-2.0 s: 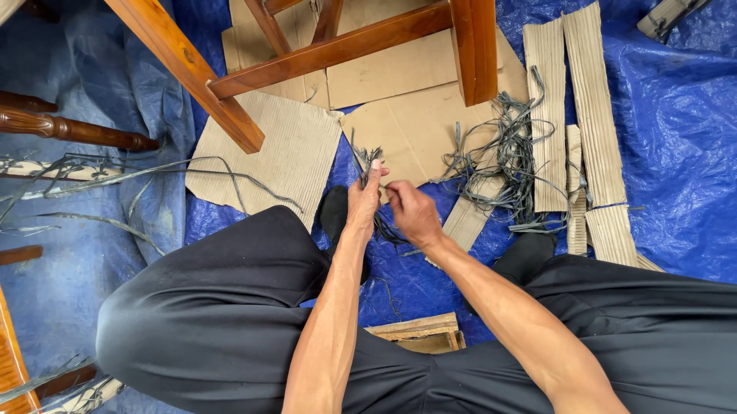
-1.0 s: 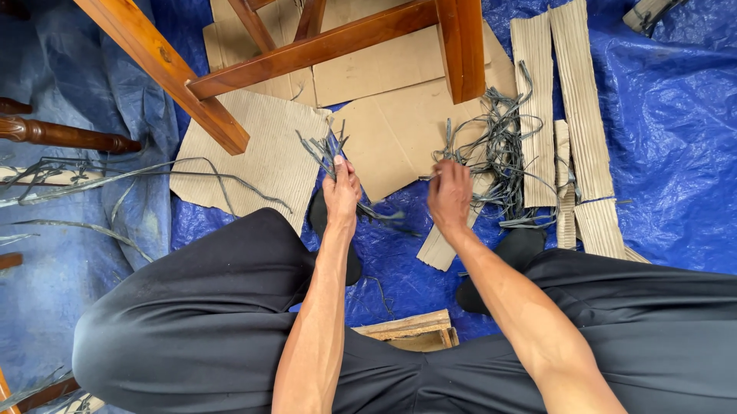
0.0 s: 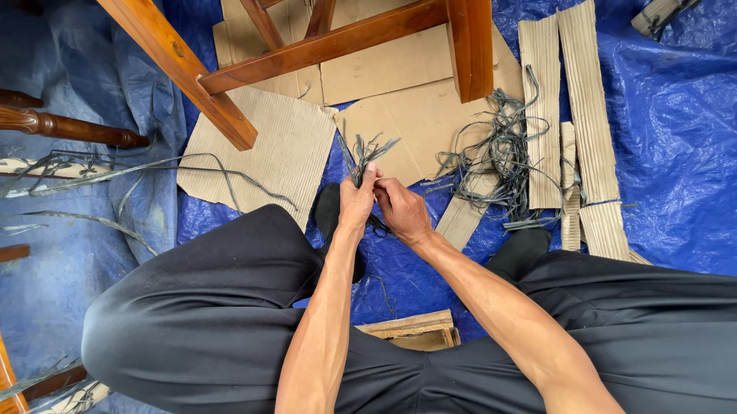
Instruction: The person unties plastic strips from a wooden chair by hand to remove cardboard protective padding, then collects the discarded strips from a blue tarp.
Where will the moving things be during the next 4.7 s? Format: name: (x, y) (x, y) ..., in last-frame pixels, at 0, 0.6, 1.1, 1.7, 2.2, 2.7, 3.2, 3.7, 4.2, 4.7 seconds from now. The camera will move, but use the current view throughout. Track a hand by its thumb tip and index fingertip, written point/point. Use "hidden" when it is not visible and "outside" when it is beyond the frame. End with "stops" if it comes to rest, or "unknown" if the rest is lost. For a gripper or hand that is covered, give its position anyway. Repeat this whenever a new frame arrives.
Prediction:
bundle of grey plastic strips: (360, 169) (330, 168) (371, 167) (372, 162) (376, 132) (350, 121) (344, 121) (330, 125) (337, 130) (341, 135)
grey plastic strip: (447, 160) (447, 160) (446, 168) (442, 170) (403, 128) (382, 147) (384, 152) hidden hidden hidden
left hand: (371, 163)/(379, 175) (333, 157)/(351, 172) (376, 163)/(389, 184) (377, 156)/(390, 174) (395, 121)/(405, 128) (360, 111)/(377, 125) (350, 115)/(367, 134) (331, 118)/(349, 136) (342, 122)/(351, 145) (354, 126)/(365, 140)
right hand: (378, 189)/(379, 183) (423, 189)/(420, 184) (450, 179)/(455, 164) (438, 167)/(443, 157) (403, 143)/(407, 139) (394, 158)/(395, 157) (400, 168)/(402, 167) (452, 177)/(450, 165) (450, 151)/(437, 143) (410, 133)/(409, 122)

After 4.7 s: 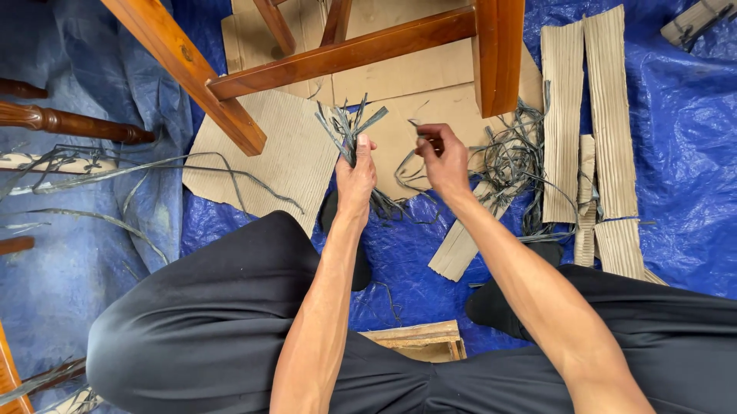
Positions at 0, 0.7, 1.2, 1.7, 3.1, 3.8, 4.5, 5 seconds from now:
bundle of grey plastic strips: (350, 145) (343, 143) (328, 148) (337, 153) (314, 148) (325, 149) (336, 152) (313, 149)
thin grey plastic strip: (421, 136) (368, 173) hidden hidden hidden hidden hidden hidden
left hand: (364, 137)/(374, 150) (350, 139)/(364, 156) (335, 142)/(351, 161) (342, 148)/(356, 169) (319, 142)/(338, 163) (333, 145)/(352, 166) (359, 147)/(364, 149) (318, 142)/(340, 164)
right hand: (420, 143)/(420, 131) (378, 182)/(380, 178) (434, 187)/(430, 176) (420, 196)/(423, 189) (428, 196)/(427, 185) (441, 171)/(445, 174) (374, 176)/(378, 177) (379, 192)/(382, 191)

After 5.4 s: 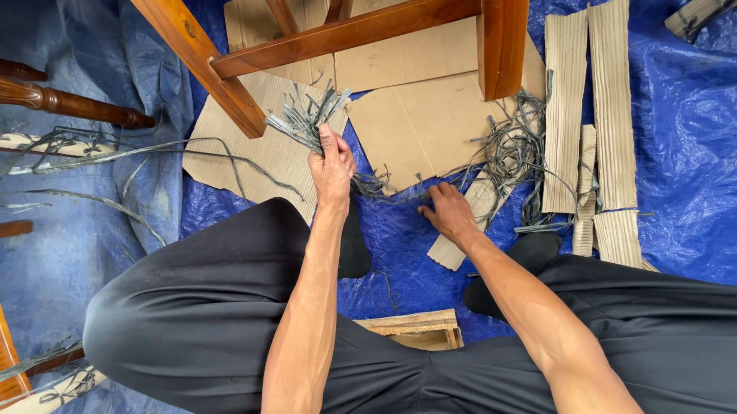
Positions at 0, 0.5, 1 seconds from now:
bundle of grey plastic strips: (319, 133) (333, 134) (335, 137)
short grey plastic strip: (412, 195) (408, 138) (360, 157)
left hand: (322, 128)/(342, 152) (343, 128)/(359, 149) (346, 133)/(361, 150)
right hand: (424, 204)/(431, 195) (402, 158)/(408, 157) (363, 170)/(367, 167)

